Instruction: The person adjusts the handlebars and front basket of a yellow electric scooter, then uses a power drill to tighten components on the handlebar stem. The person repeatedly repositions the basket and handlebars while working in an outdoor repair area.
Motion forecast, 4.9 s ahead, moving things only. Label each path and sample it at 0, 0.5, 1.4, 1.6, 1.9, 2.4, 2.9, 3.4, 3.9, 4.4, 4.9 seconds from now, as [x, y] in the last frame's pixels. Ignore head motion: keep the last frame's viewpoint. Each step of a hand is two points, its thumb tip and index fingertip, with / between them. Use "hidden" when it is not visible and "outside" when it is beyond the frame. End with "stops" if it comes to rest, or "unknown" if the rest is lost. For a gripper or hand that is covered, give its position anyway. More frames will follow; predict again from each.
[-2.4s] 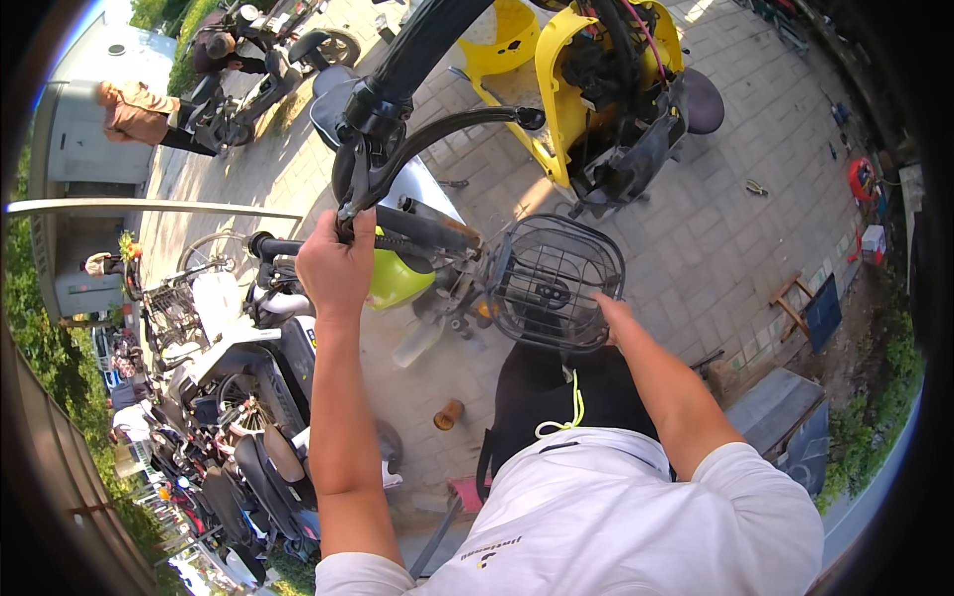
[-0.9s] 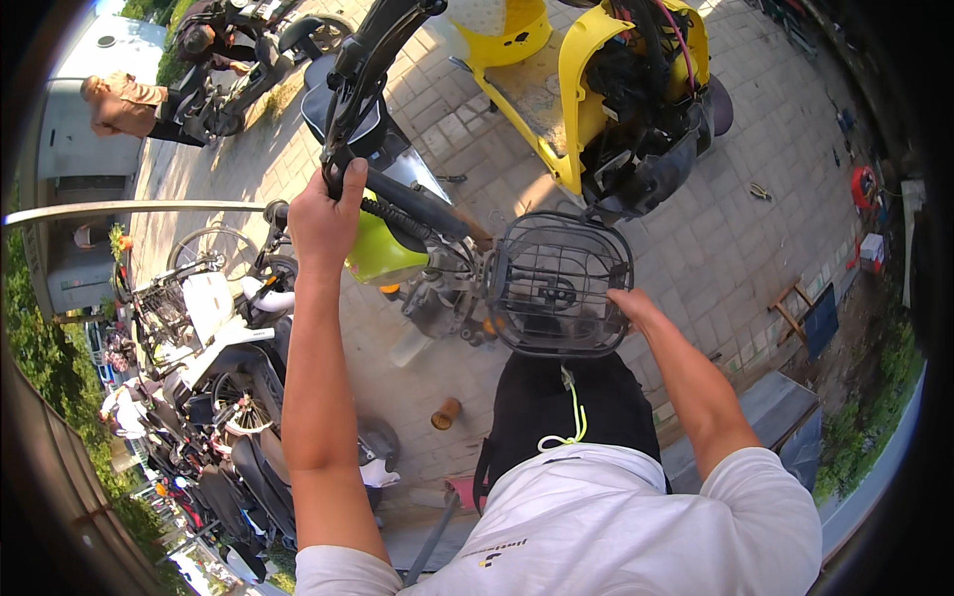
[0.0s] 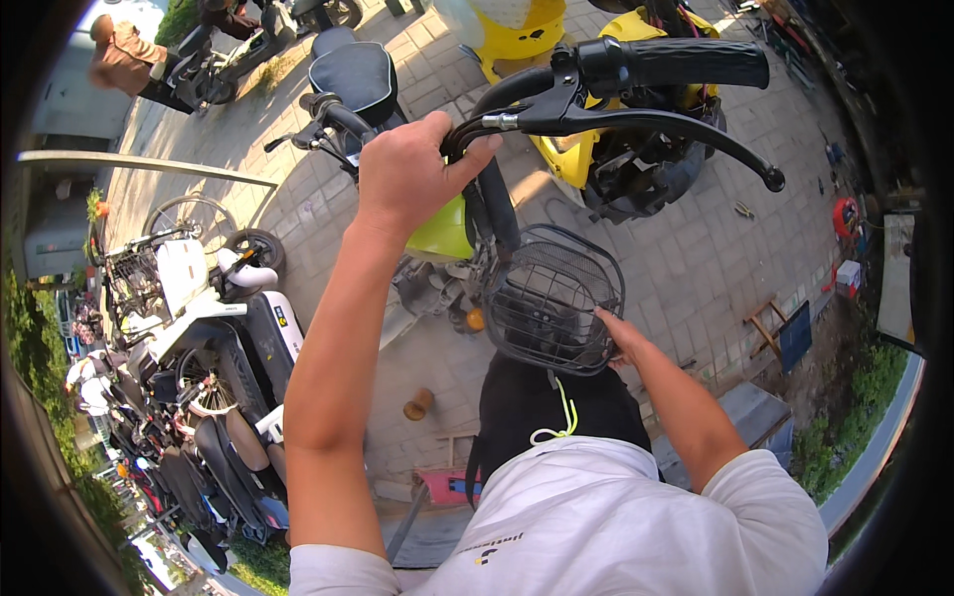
black handlebar assembly with lime-green headlight: [437, 209] [485, 210] [471, 184] [466, 188] [472, 202] [497, 214] [479, 226] [453, 200] [455, 190] [435, 186] [428, 177]
black wire scooter basket: [552, 301] [555, 278] [538, 277] [538, 277] [538, 277] [538, 277] [538, 277] [538, 277] [539, 273] [534, 239] [529, 236]
black bracket with two orange turn signals: [432, 294] [432, 294] [432, 294] [432, 294] [434, 276] [427, 265] [427, 262] [414, 266] [406, 283] stops
left hand: [497, 144]/[442, 154] [542, 149]/[489, 154] [338, 223]/[332, 219] [430, 314]/[446, 317] [441, 301]/[451, 294] [421, 268]/[428, 273] [406, 253]/[423, 249] [408, 288]/[434, 274] [538, 309]/[535, 307] [561, 231]/[538, 267] [566, 242]/[530, 265]
right hand: [595, 309]/[597, 335] [596, 294]/[611, 313] [494, 160]/[510, 153] [496, 171]/[507, 161] [506, 186]/[516, 158] [534, 206]/[550, 175] [512, 218]/[526, 183] [481, 177]/[486, 148] [482, 168]/[488, 140] [457, 157]/[464, 142] [439, 136]/[449, 122]

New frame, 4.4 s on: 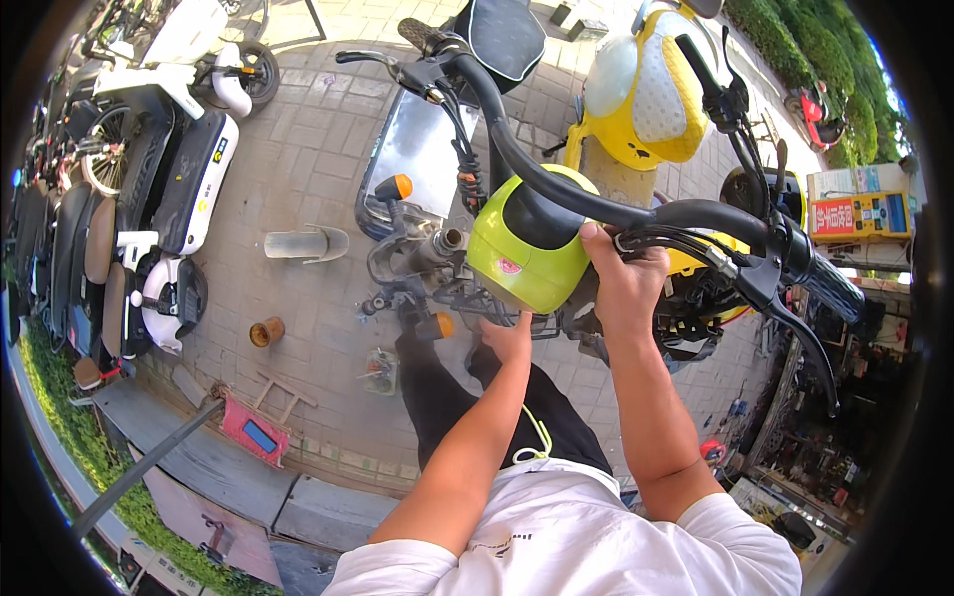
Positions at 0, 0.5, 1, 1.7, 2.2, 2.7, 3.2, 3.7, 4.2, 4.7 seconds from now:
black handlebar assembly with lime-green headlight: [537, 226] [531, 208] [529, 216] [560, 243] [574, 254] [565, 262] [570, 282] [587, 288] [583, 284] [552, 262]
black wire scooter basket: [514, 308] [511, 301] [506, 348] [451, 388] [430, 387] [425, 380] stops
black bracket with two orange turn signals: [405, 258] [405, 258] [405, 258] [405, 258] [405, 258] [391, 246] [407, 253] [420, 254] stops
left hand: [527, 312]/[480, 321] [522, 323]/[476, 314] [470, 372]/[444, 342] [393, 374]/[402, 351] [378, 361]/[382, 328] [369, 232]/[388, 247] [392, 227]/[396, 229] [410, 218]/[413, 220] [438, 243]/[440, 229] [436, 269]/[422, 233]
right hand: [586, 230]/[597, 222] [582, 192]/[596, 190] [583, 197]/[587, 173] [618, 245]/[627, 222] [632, 264]/[636, 251] [625, 268]/[633, 244] [629, 299]/[641, 262] [642, 304]/[648, 270] [646, 299]/[647, 267] [625, 266]/[631, 231]

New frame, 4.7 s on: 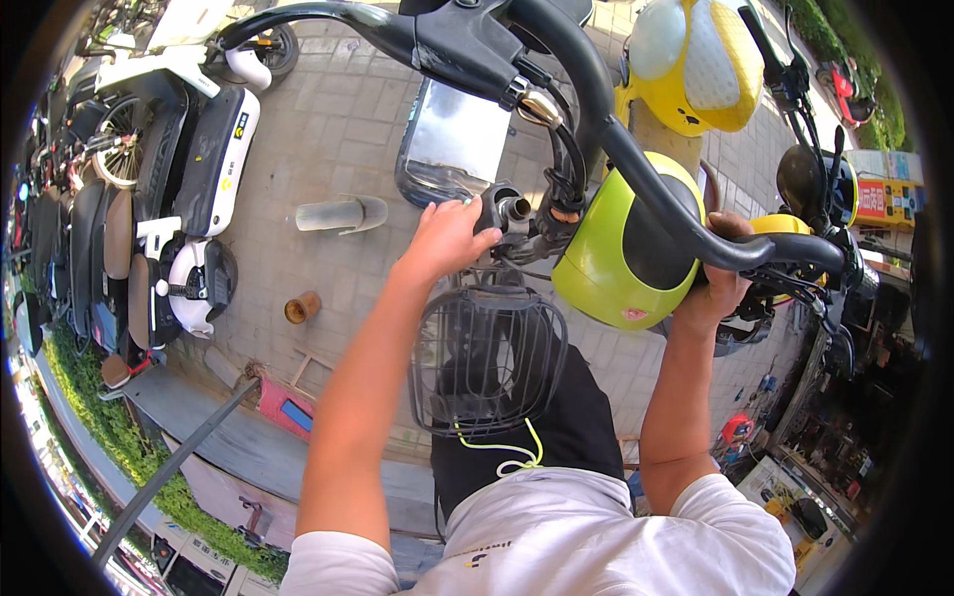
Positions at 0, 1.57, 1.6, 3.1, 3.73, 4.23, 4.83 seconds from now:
black handlebar assembly with lime-green headlight: [638, 241] [668, 244] [669, 244] [675, 245] [630, 250] [634, 309] [644, 306]
black bracket with two orange turn signals: [484, 231] [470, 222] [470, 221] [475, 220] [550, 216] [665, 215] [605, 193]
left hand: [497, 240]/[479, 201] [457, 203]/[451, 194] [458, 204]/[452, 195] [542, 216]/[530, 199] [526, 145]/[527, 129] [588, 208]/[617, 191] [597, 209]/[615, 189]
right hand: [715, 252]/[717, 213] [740, 253]/[722, 225] [744, 252]/[724, 224] [741, 267]/[733, 249] [694, 261]/[696, 251] [682, 314]/[679, 297] [708, 303]/[698, 286]

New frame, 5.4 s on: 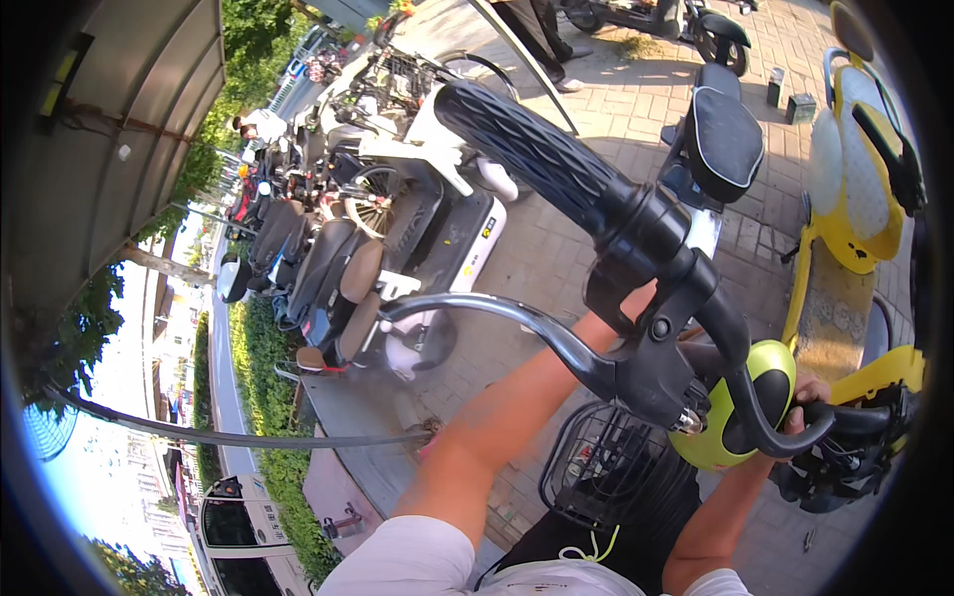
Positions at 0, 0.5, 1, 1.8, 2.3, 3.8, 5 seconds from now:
black handlebar assembly with lime-green headlight: [738, 404] [756, 390] [764, 393] [735, 384] [756, 387] [735, 409] [745, 392]
left hand: [689, 297]/[694, 283] [651, 365]/[643, 349] [684, 355]/[665, 340] [684, 350]/[664, 340] [689, 357]/[674, 344] [696, 349]/[674, 326] [636, 353]/[630, 343]
right hand: [792, 409]/[798, 395] [830, 391]/[831, 373] [828, 395]/[842, 368] [827, 369]/[814, 375] [846, 382]/[837, 356] [826, 379]/[821, 379] [830, 351]/[824, 347]

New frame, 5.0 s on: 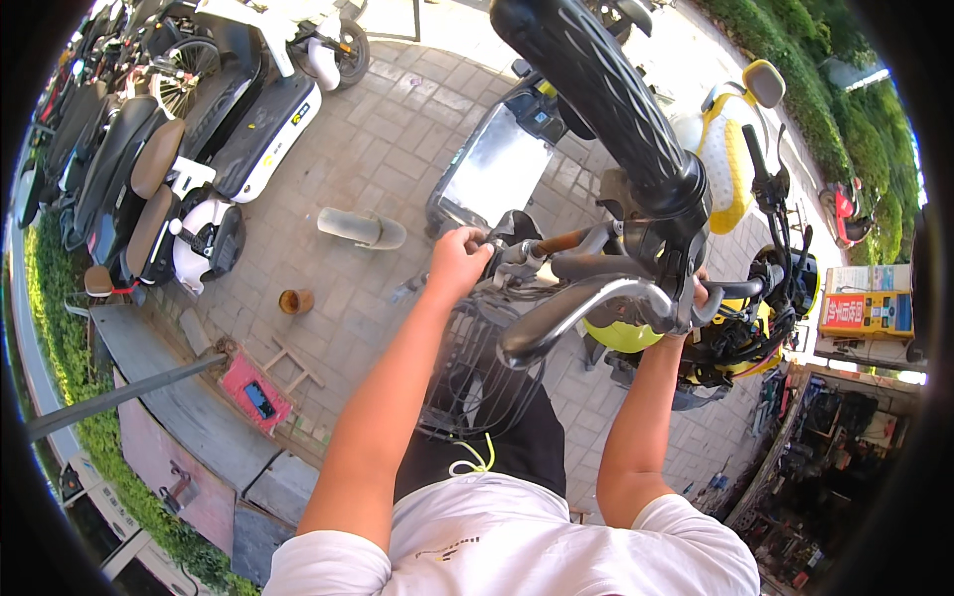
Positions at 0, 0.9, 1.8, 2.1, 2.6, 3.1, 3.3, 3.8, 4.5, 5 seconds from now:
left hand: [491, 251]/[481, 240] [439, 380]/[404, 347] [417, 472]/[395, 469] [422, 521]/[425, 521] [375, 525]/[386, 510] [374, 526]/[377, 525] [406, 496]/[406, 490] [411, 455]/[413, 453] [403, 449]/[395, 435] [410, 444]/[405, 430]
right hand: [693, 283]/[685, 278] [705, 280]/[684, 264] [666, 297]/[658, 280] [527, 427]/[524, 417] [465, 483]/[461, 473] [482, 473]/[485, 463] [461, 476]/[463, 467] [436, 422]/[438, 415] [394, 373]/[392, 369] [403, 380]/[401, 375]

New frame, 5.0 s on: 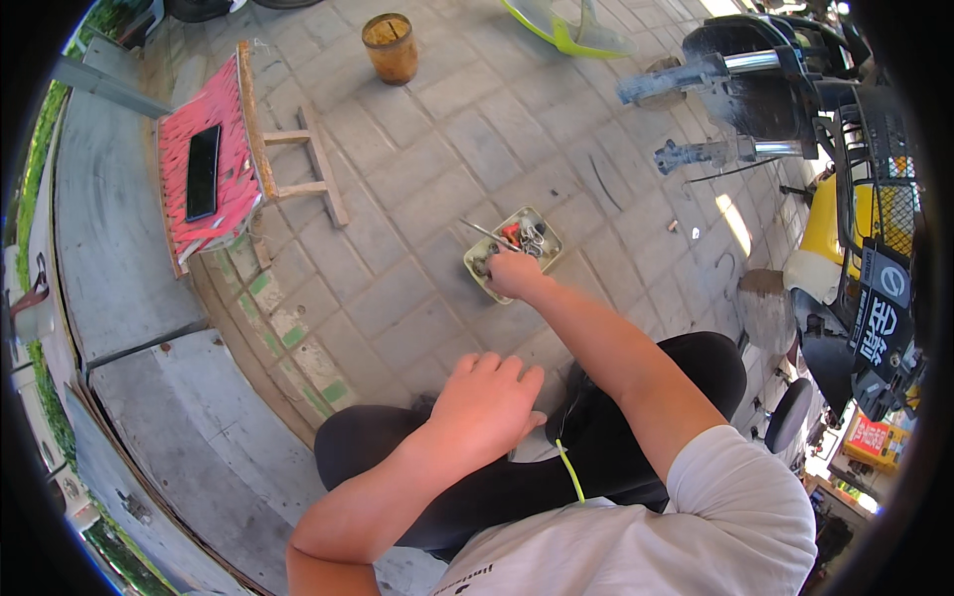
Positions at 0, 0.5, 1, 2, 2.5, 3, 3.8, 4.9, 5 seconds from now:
small metal fastener: hidden hidden [496, 248] [535, 340] hidden hidden hidden hidden hidden
right hand: [496, 285]/[495, 276] [484, 275]/[491, 261] [488, 271]/[489, 259] [520, 317]/[516, 331] unknown

